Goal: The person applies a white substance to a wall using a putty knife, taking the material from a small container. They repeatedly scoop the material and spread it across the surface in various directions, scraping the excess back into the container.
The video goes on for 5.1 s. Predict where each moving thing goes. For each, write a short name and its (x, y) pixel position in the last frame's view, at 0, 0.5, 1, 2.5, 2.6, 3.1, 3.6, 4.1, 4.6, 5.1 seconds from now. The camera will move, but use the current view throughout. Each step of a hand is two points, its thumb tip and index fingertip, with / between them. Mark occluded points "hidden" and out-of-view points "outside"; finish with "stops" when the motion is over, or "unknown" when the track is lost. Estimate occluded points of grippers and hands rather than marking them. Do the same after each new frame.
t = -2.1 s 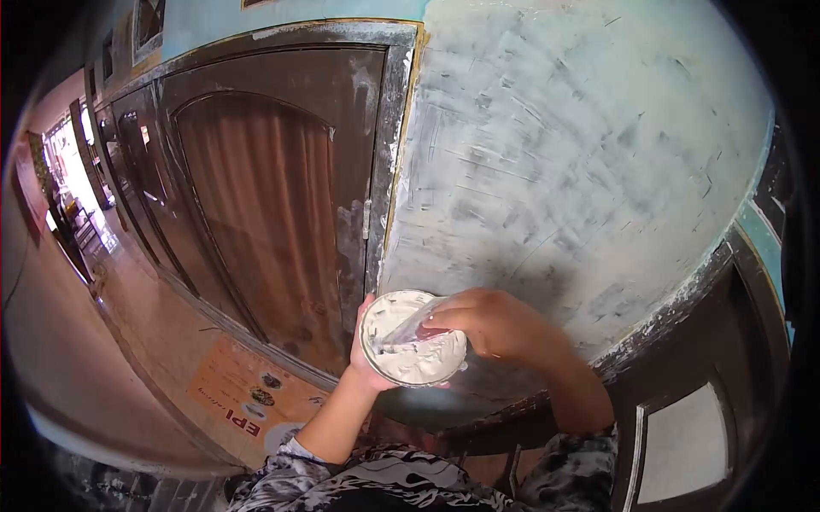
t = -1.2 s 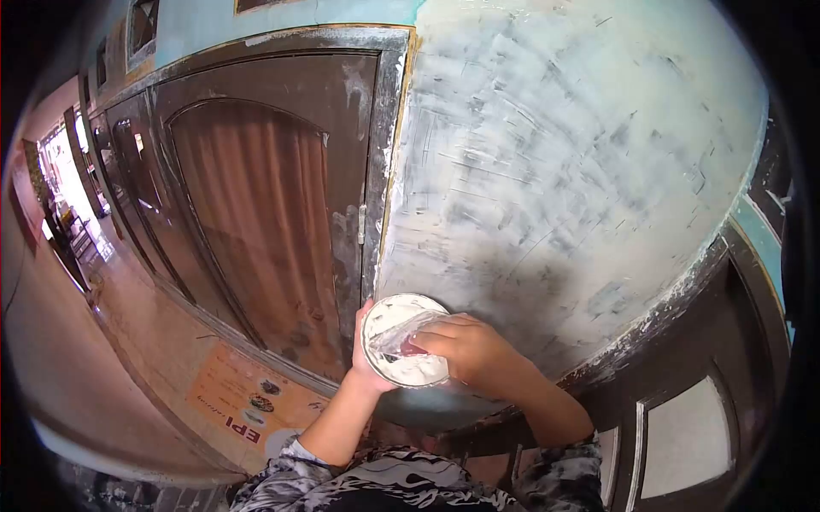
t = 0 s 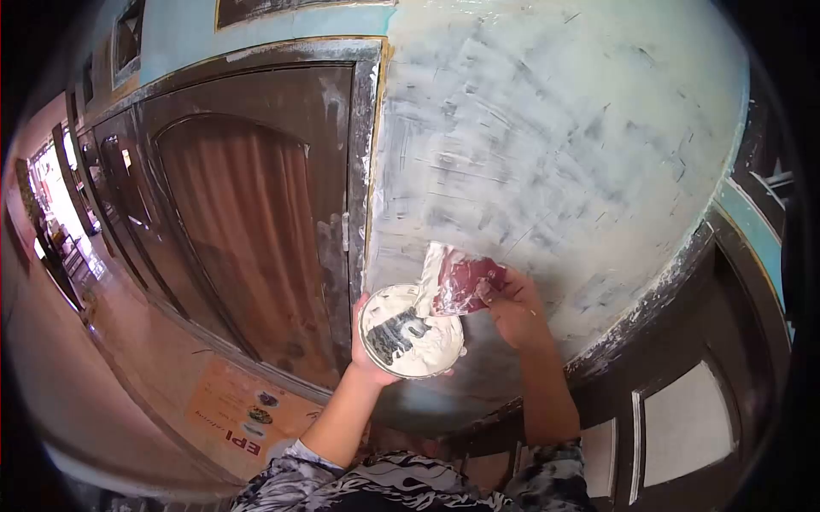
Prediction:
round container of white putty: (411, 332) (426, 333) (436, 327) (318, 291) (317, 289) (312, 288) (300, 280) (304, 282) (321, 297) (310, 311)
red plastic putty scraper: (463, 282) (470, 274) (475, 274) hidden hidden hidden hidden outside outside outside
left hand: (362, 293)/(425, 288) (375, 291)/(440, 284) (382, 286)/(452, 278) (259, 275)/(316, 257) (258, 273)/(311, 257) (254, 266)/(315, 249) (242, 259)/(303, 242) (245, 263)/(303, 247) (263, 277)/(325, 261) (252, 292)/(309, 278)
right hand: (477, 286)/(469, 275) (495, 280)/(480, 253) (498, 273)/(485, 257) outside outside unknown

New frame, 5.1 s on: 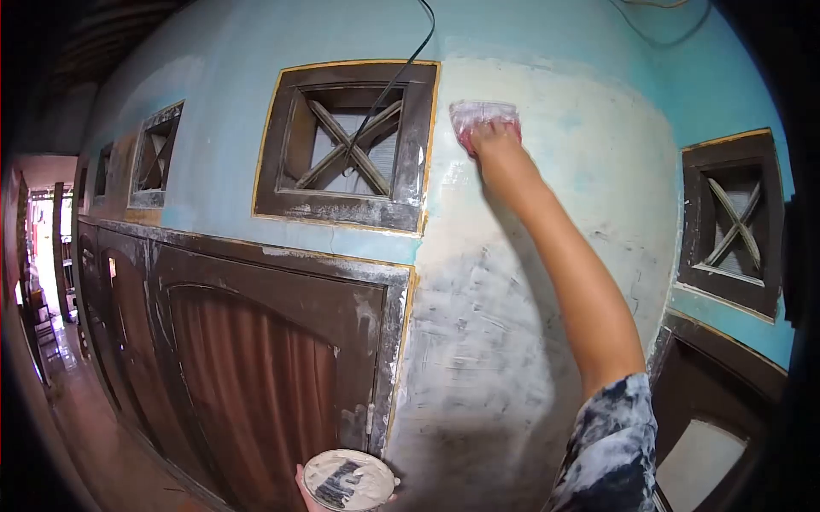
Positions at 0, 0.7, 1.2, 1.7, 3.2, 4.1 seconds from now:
round container of white putty: (350, 481) (344, 482) (369, 480) (375, 482) (366, 509) (350, 503)
red plastic putty scraper: (484, 123) (486, 174) (517, 111) (505, 97) (451, 355) (476, 348)
left hand: (294, 465)/(345, 455) (288, 469)/(342, 457) (312, 467)/(367, 453) (320, 472)/(374, 456) (310, 495)/(369, 480) (292, 493)/(344, 473)
right hand: (489, 151)/(478, 138) (487, 210)/(477, 179) (516, 136)/(505, 121) (512, 123)/(501, 113) (447, 388)/(443, 361) (479, 387)/(473, 352)

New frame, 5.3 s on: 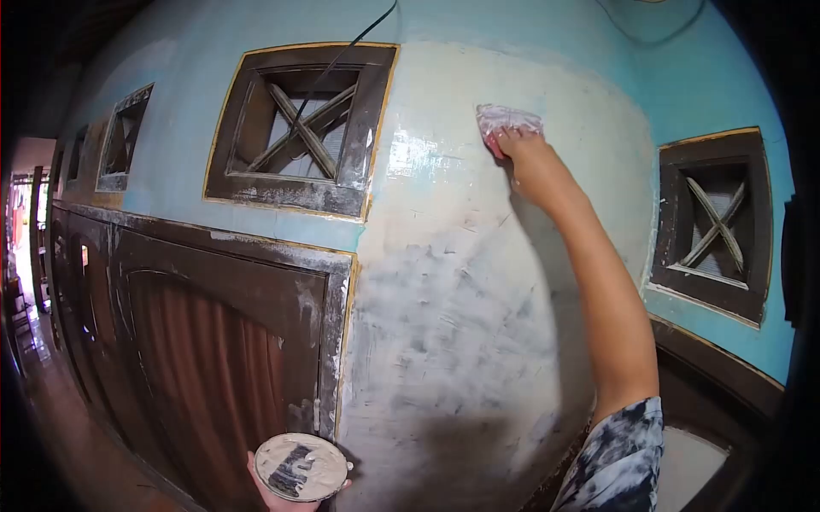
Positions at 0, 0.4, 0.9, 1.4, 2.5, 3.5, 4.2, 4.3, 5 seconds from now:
round container of white putty: (301, 467) (321, 487) (363, 453) (373, 455) (396, 468) (397, 456) (400, 448) (401, 448) (410, 427)
red plastic putty scraper: (507, 127) (534, 159) (384, 438) (423, 400) (424, 416) (422, 443) (445, 402) (448, 400) (485, 308)
left hand: (245, 453)/(296, 439) (261, 468)/(319, 455) (289, 420)/(369, 403) (291, 438)/(356, 405) (318, 452)/(376, 421) (337, 430)/(401, 413) (329, 428)/(401, 403) (329, 426)/(400, 400) (333, 405)/(408, 380)
right hand: (516, 157)/(500, 138) (552, 207)/(541, 168) (450, 448)/(404, 434) (453, 388)/(429, 355) (433, 397)/(408, 386) (419, 417)/(392, 424) (449, 381)/(419, 380) (453, 380)/(422, 378) (495, 299)/(459, 302)

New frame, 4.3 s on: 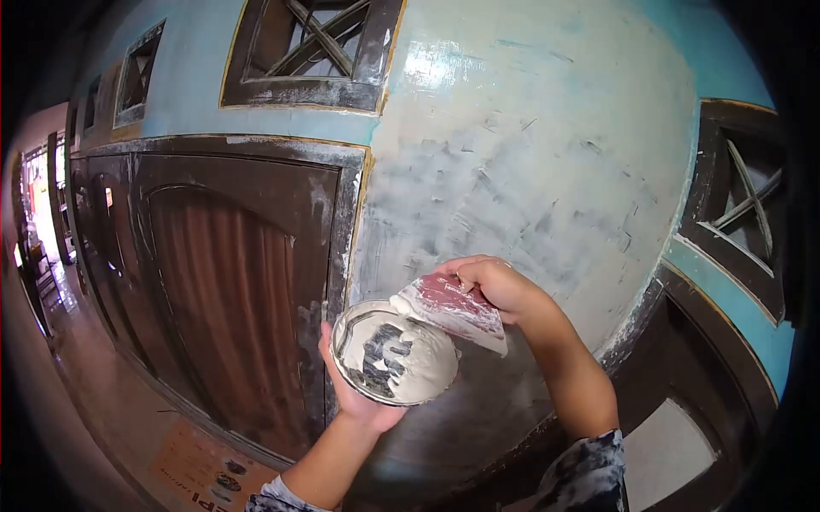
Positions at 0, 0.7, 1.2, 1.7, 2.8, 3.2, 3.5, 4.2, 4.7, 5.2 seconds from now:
round container of white putty: (395, 353) (406, 330) (399, 308) (351, 341) (338, 354) (338, 354) (337, 354) (343, 359) stops
red plastic putty scraper: (452, 308) (498, 209) outside outside (572, 25) (548, 16) (557, 6) (533, 15) (521, 28) (523, 52)
left hand: (323, 322)/(400, 300) (329, 299)/(410, 279) (323, 275)/(405, 258) (276, 317)/(358, 292) (265, 338)/(341, 306) unknown
right hand: (460, 286)/(428, 281) (509, 200)/(471, 200) outside outside (583, 44)/(577, 17) (557, 42)/(545, 20) (572, 35)/(557, 13) (548, 39)/(537, 25) (535, 54)/(523, 29) (535, 87)/(522, 51)

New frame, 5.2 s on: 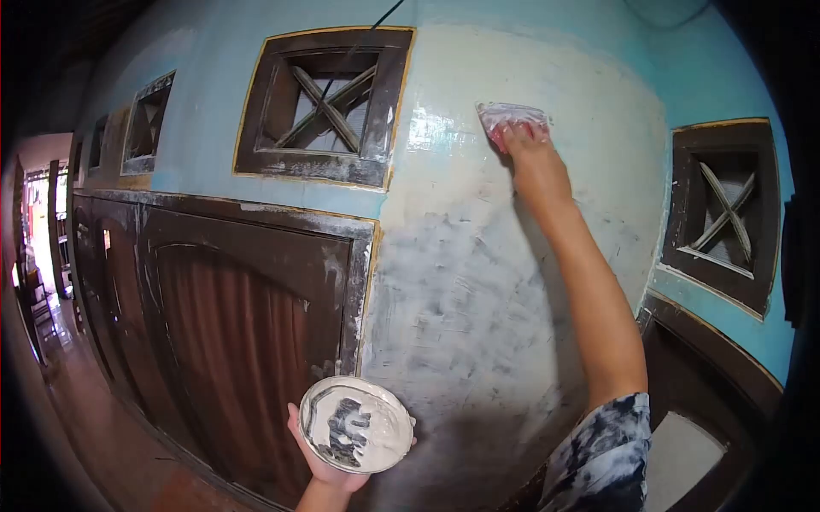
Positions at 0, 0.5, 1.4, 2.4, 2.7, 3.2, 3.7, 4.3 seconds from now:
red plastic putty scraper: (511, 124) (539, 124) (552, 134) (504, 182) (502, 251) (553, 136) (554, 125) (515, 294)
left hand: (287, 404)/(368, 383) (294, 404)/(367, 382) (296, 404)/(366, 379) (275, 405)/(348, 379) (287, 406)/(363, 382) (300, 402)/(368, 378) (300, 401)/(372, 379) (292, 398)/(362, 376)
right hand: (523, 156)/(510, 123) (547, 156)/(535, 126) (563, 173)/(552, 137) (502, 224)/(497, 186) (504, 284)/(498, 250) (559, 169)/(550, 143) (560, 156)/(552, 128) (527, 329)/(533, 295)

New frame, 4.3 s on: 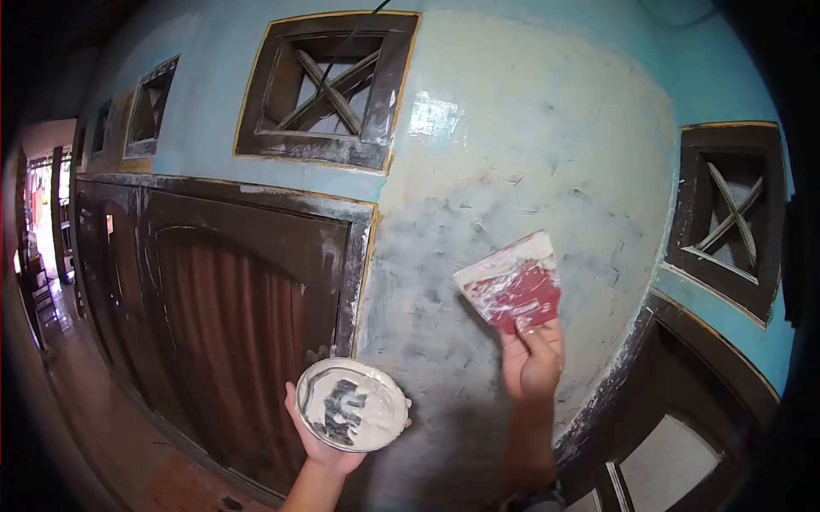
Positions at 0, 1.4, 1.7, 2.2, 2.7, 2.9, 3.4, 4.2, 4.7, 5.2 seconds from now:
round container of white putty: (352, 404) (310, 423) (305, 432) (302, 439) (302, 442) (293, 443) (283, 443) (284, 459) (297, 468) (301, 461)
red plastic putty scraper: (512, 284) (394, 390) (367, 392) (364, 406) (373, 404) (403, 395) (385, 393) (375, 405) (367, 397) (366, 390)
left hand: (285, 382)/(355, 360) (242, 392)/(316, 370) (238, 402)/(310, 383) (238, 413)/(300, 393) (236, 416)/(304, 395) (226, 418)/(300, 395) (216, 452)/(261, 391) outside/(207, 437) outside/(223, 444) outside/(245, 409)
right hand: (523, 321)/(530, 286) (406, 390)/(393, 372) (404, 412)/(376, 390) (390, 432)/(372, 416) (405, 425)/(380, 412) (421, 405)/(409, 395) (415, 404)/(411, 382) (393, 415)/(395, 399) (384, 408)/(389, 391) (380, 406)/(386, 390)

